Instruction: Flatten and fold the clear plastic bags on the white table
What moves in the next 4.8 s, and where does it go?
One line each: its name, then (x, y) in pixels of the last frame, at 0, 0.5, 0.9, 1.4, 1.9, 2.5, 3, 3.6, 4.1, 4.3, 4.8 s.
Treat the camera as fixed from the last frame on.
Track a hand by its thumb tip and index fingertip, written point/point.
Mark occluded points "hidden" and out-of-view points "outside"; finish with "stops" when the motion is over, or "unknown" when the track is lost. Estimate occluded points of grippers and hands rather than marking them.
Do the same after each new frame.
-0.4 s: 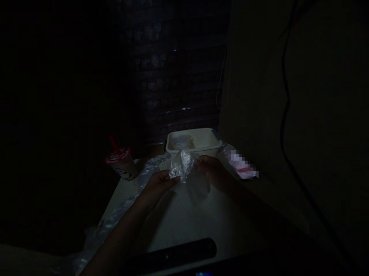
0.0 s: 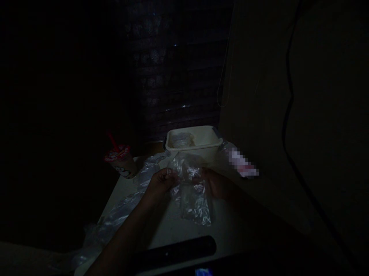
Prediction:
clear plastic bag: (191, 186) (187, 172) (191, 178) (190, 175) (176, 183) (185, 193) (187, 167) (191, 188) (197, 195) stops
left hand: (180, 176)/(177, 178) (168, 174)/(164, 171) (194, 201)/(193, 181) (172, 175)/(174, 175) (157, 166)/(158, 164) (164, 170)/(164, 171) (163, 170)/(163, 173) (151, 183)/(155, 178) (194, 224)/(196, 207) (193, 229)/(192, 205) (192, 225)/(186, 201)
right hand: (198, 173)/(190, 173) (208, 172)/(204, 161) (205, 182)/(204, 175) (215, 164)/(210, 158) (200, 167)/(197, 164) (205, 160)/(204, 165) (217, 161)/(210, 161) (224, 208)/(215, 204) (222, 213)/(214, 201) (222, 228)/(213, 204) (216, 211)/(209, 196)

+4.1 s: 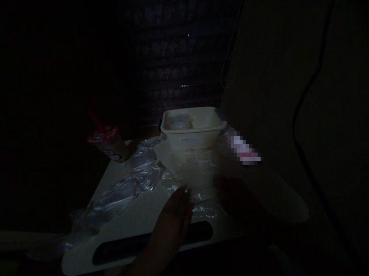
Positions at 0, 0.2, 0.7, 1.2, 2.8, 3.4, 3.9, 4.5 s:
clear plastic bag: (193, 181) (193, 182) (193, 183) (192, 184) (192, 182) (188, 187) (188, 188) (190, 190)
left hand: (190, 211)/(193, 193) (188, 215)/(188, 192) (187, 211)/(182, 187) (184, 205)/(181, 184) (200, 212)/(195, 189) (218, 227)/(220, 214) (217, 233)/(220, 213) (193, 175)/(194, 174)
right hand: (219, 199)/(211, 187) (218, 213)/(210, 190) (213, 197)/(206, 182) (210, 197)/(204, 180) unknown

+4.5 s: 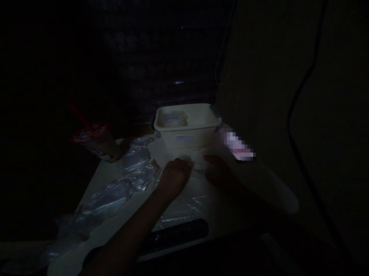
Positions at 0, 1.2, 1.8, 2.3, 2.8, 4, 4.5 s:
left hand: (188, 173)/(189, 172) (184, 172)/(187, 170) (188, 170)/(185, 170) (196, 182)/(194, 166) (188, 175)/(181, 161) unknown
right hand: (204, 173)/(202, 159) (206, 178)/(202, 174) (209, 186)/(203, 178) (197, 186)/(194, 171) (200, 189)/(201, 171) (198, 184)/(200, 167) (205, 183)/(208, 169)

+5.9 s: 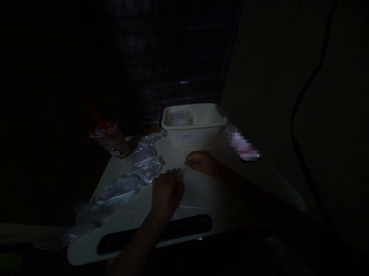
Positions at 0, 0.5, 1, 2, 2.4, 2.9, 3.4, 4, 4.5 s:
clear plastic bag: (191, 187) (193, 186) (195, 186) (195, 184) (196, 184) (196, 184) (196, 183) (198, 184) (199, 184)
left hand: (179, 182)/(178, 172) (182, 184)/(185, 174) (195, 198)/(193, 177) (192, 208)/(193, 186) (203, 195)/(205, 175) (211, 193)/(213, 175) (211, 190)/(209, 171) stops
right hand: (187, 165)/(185, 166) (199, 172)/(198, 175) (206, 173)/(197, 167) (212, 179)/(207, 168) (217, 187)/(211, 177) (214, 170)/(208, 163) (217, 165)/(211, 159) (221, 175)/(215, 165) (222, 172)/(219, 161)

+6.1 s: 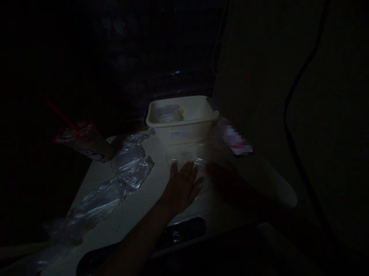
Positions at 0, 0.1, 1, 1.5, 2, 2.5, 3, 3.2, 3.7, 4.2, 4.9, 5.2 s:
clear plastic bag: (191, 185) (191, 185) (188, 183) (187, 184) (188, 184) (190, 192) (192, 191) (192, 193) (188, 190) (186, 193) (186, 191) (186, 187)
left hand: (201, 186)/(200, 169) (201, 185)/(200, 169) (203, 188)/(205, 173) (203, 188)/(205, 174) (188, 174)/(193, 160) (159, 216)/(167, 198) (170, 221)/(178, 202) (171, 218)/(180, 208) (169, 214)/(176, 209) (167, 206)/(174, 201) (162, 189)/(160, 179) (164, 199)/(167, 187)
right hand: (214, 182)/(205, 172) (215, 182)/(206, 173) (207, 160)/(202, 154) (195, 156)/(186, 153) unknown

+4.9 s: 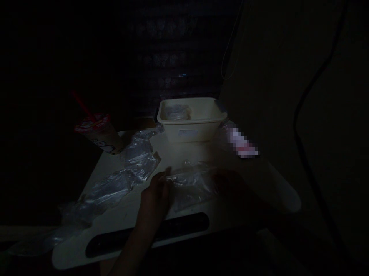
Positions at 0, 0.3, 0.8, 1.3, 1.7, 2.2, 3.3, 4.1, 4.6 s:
left hand: (169, 182)/(166, 174) (171, 191)/(173, 181) (185, 206)/(177, 184) (165, 206)/(167, 193) (180, 209)/(178, 202) (185, 209)/(183, 203) (168, 216)/(171, 221) (186, 207)/(179, 187) (184, 201)/(177, 182)
right hand: (213, 177)/(217, 187) (212, 177)/(217, 187) (212, 176)/(214, 184) (211, 175)/(213, 184) (211, 175)/(213, 182) (211, 175)/(213, 183) (211, 175)/(213, 184) (212, 179)/(209, 173) (197, 189)/(187, 176)

